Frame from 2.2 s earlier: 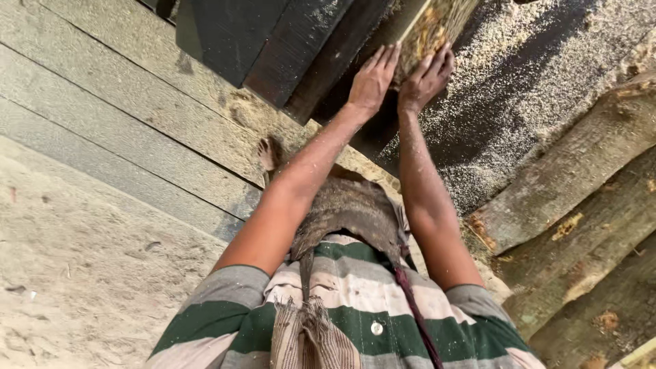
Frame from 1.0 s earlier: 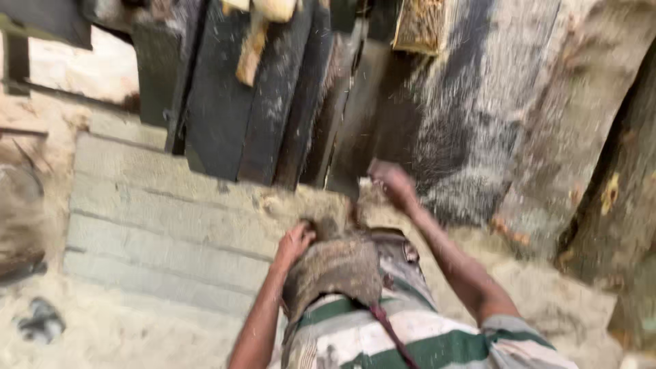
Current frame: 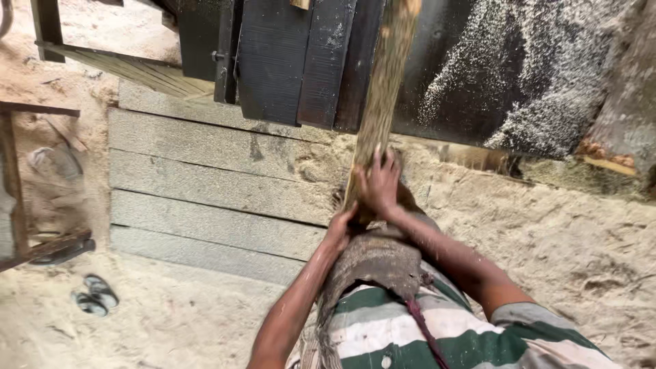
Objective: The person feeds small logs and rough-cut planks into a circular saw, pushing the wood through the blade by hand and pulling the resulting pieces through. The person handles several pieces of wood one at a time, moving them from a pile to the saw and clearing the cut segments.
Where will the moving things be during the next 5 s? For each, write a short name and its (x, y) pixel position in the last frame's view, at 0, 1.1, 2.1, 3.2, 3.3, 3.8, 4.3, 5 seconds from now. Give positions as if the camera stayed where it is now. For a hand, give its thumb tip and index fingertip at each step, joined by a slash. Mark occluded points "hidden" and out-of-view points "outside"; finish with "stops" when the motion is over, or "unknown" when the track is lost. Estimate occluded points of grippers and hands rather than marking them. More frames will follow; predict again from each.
bark-covered wood slab: (383, 92) (352, 31) hidden hidden hidden hidden hidden hidden
grey-brown log: (627, 97) (627, 97) (627, 97) outside outside outside (493, 1) (467, 79)
left hand: (353, 202)/(364, 204) (345, 68)/(355, 76) (317, 202)/(307, 208) (428, 90)/(416, 82) (459, 72)/(429, 57) (447, 85)/(392, 43) (466, 119)/(414, 76) (405, 176)/(401, 160)
right hand: (356, 167)/(379, 143) (391, 166)/(389, 154) (498, 176)/(505, 166) (496, 50)/(546, 48) (492, 40)/(515, 39) (449, 57)/(453, 64) (467, 92)/(452, 107) (456, 172)/(486, 174)

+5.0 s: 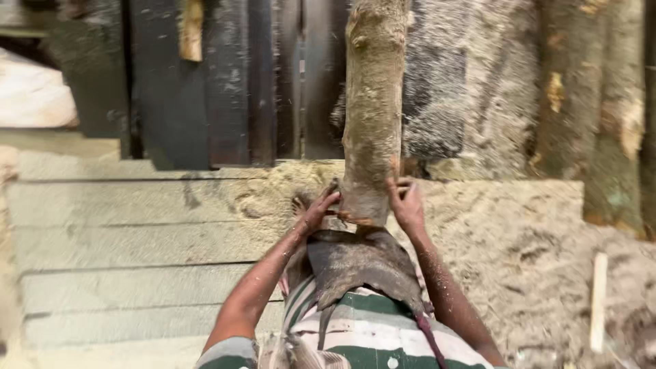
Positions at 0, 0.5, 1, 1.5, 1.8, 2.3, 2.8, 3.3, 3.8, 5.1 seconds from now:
grey-brown log: (374, 108) (369, 137) (369, 156) (356, 162) (353, 161) (347, 157) (348, 134) (328, 82) (312, 63) outside
left hand: (341, 198)/(339, 183) (345, 216)/(328, 203) (359, 230)/(332, 218) (351, 242)/(327, 221) (351, 237)/(327, 223) (350, 237)/(323, 215) (352, 215)/(322, 188) (348, 148)/(317, 133) (344, 92)/(318, 91) (318, 171)/(311, 171)
right hand: (385, 189)/(413, 188) (369, 214)/(394, 189) (381, 215)/(399, 196) (369, 226)/(391, 203) (370, 223)/(393, 202) (363, 214)/(383, 191) (361, 183)/(380, 161) (356, 118)/(374, 98) (359, 57)/(380, 45) (394, 46)/(407, 20)

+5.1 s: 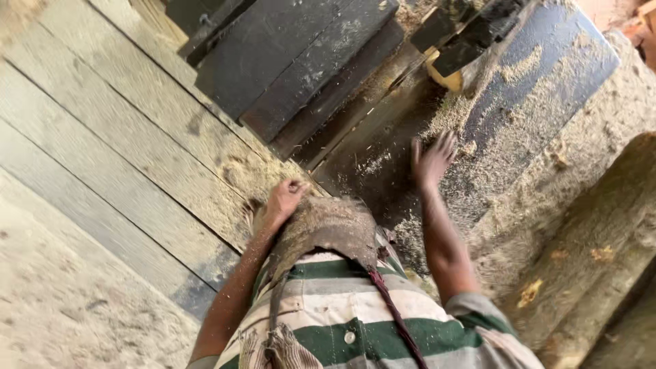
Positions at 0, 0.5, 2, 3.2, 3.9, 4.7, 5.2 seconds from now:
grey-brown log: (482, 56) (482, 56) (308, 294) (338, 197) (335, 166) (327, 159) (454, 141)
left hand: (308, 189)/(301, 184) (288, 237)/(282, 229) (255, 294)/(264, 277) (328, 225)/(304, 191) (333, 202)/(292, 195) (343, 182)/(299, 166) (292, 279)/(280, 247)
right hand: (432, 138)/(454, 128) (432, 263)/(454, 280) (297, 327)/(319, 312) (338, 223)/(352, 218) (352, 205)/(353, 196) (385, 186)/(372, 169) (451, 167)/(448, 161)

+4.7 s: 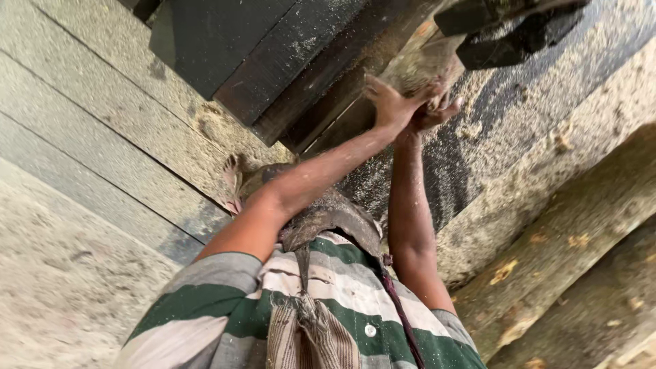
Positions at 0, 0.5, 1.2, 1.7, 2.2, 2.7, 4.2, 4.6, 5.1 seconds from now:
grey-brown log: (422, 64) (571, 53) (453, 161) (395, 215) (368, 238) (350, 231) (374, 176) (373, 178) (391, 152)
narrow dark guide board: (338, 77) (338, 77) (348, 120) (313, 194) (349, 315) stops
left hand: (430, 94)/(375, 75) (365, 190)/(349, 159) (285, 202)/(269, 190) (277, 206)/(228, 201) (286, 262)/(279, 269) (268, 257)/(264, 256) (346, 214)/(343, 182) (343, 206)/(344, 179) (374, 147)/(374, 122)
right hand: (460, 108)/(447, 89) (547, 88)/(536, 86) (409, 222)/(419, 218) (423, 240)/(437, 237) (335, 264)/(387, 269) (318, 257)/(372, 261) (374, 214)/(370, 194) (382, 220)/(372, 195) (403, 213)/(397, 202)

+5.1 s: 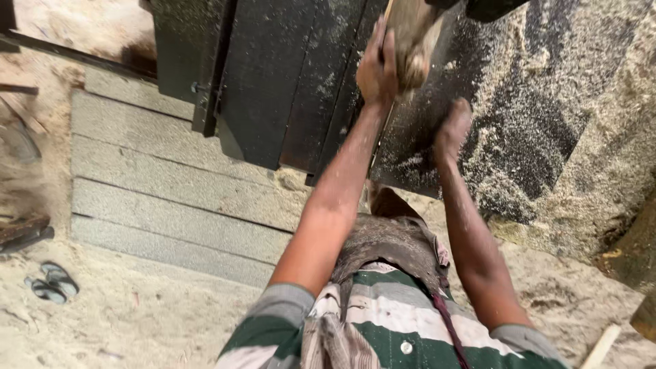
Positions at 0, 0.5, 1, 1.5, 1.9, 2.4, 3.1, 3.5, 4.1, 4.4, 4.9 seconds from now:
grey-brown log: (413, 41) (394, 6) hidden hidden hidden hidden hidden hidden hidden hidden hidden
wood slab with orange marks: hidden hidden hidden hidden hidden hidden (465, 139) (415, 167) (407, 158) (419, 151) (421, 125)
narrow dark guide board: (344, 92) (344, 92) (344, 92) (402, 120) (401, 110) (371, 142) stops
left hand: (387, 39)/(379, 19) outside (279, 180)/(264, 167) (336, 180)/(352, 182) (322, 232)/(321, 237) (308, 239)/(302, 244) (344, 222)/(336, 216) (372, 258)/(365, 242) (375, 251)/(371, 244) (389, 234)/(375, 213) (410, 159)/(403, 133)
right hand: (461, 103)/(453, 99) (442, 168)/(459, 150) (415, 182)/(442, 161) (379, 151)/(399, 133) (383, 111)/(407, 94) (409, 194)/(405, 183) (428, 149)/(474, 138) (373, 243)/(407, 222) (388, 227)/(406, 212) (402, 204)/(417, 188) (432, 129)/(443, 112)

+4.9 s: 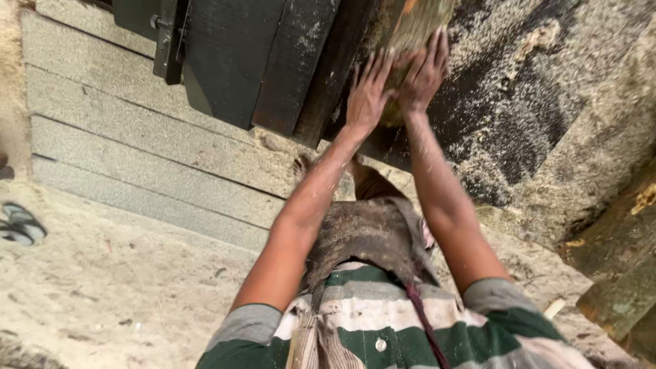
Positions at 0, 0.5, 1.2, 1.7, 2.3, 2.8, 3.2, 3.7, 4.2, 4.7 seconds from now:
wood slab with orange marks: (410, 46) (458, 2) (442, 39) (432, 64) (347, 72) (320, 34) (306, 22) hidden hidden hidden
left hand: (394, 92)/(386, 56) (347, 168)/(333, 142) (286, 207)/(275, 199) (318, 172)/(310, 157) (306, 149)/(302, 150) (304, 117)/(310, 127) (296, 64)/(307, 73) (322, 156)/(313, 117) (346, 145)/(339, 97) (347, 159)/(351, 123)
right hand: (424, 51)/(440, 29) outside (495, 149)/(527, 165) (396, 95)/(440, 78) (319, 114)/(345, 95) (308, 62)/(333, 36) (328, 140)/(332, 112) (392, 112)/(426, 95) (505, 104)/(518, 109) (366, 126)/(366, 118)

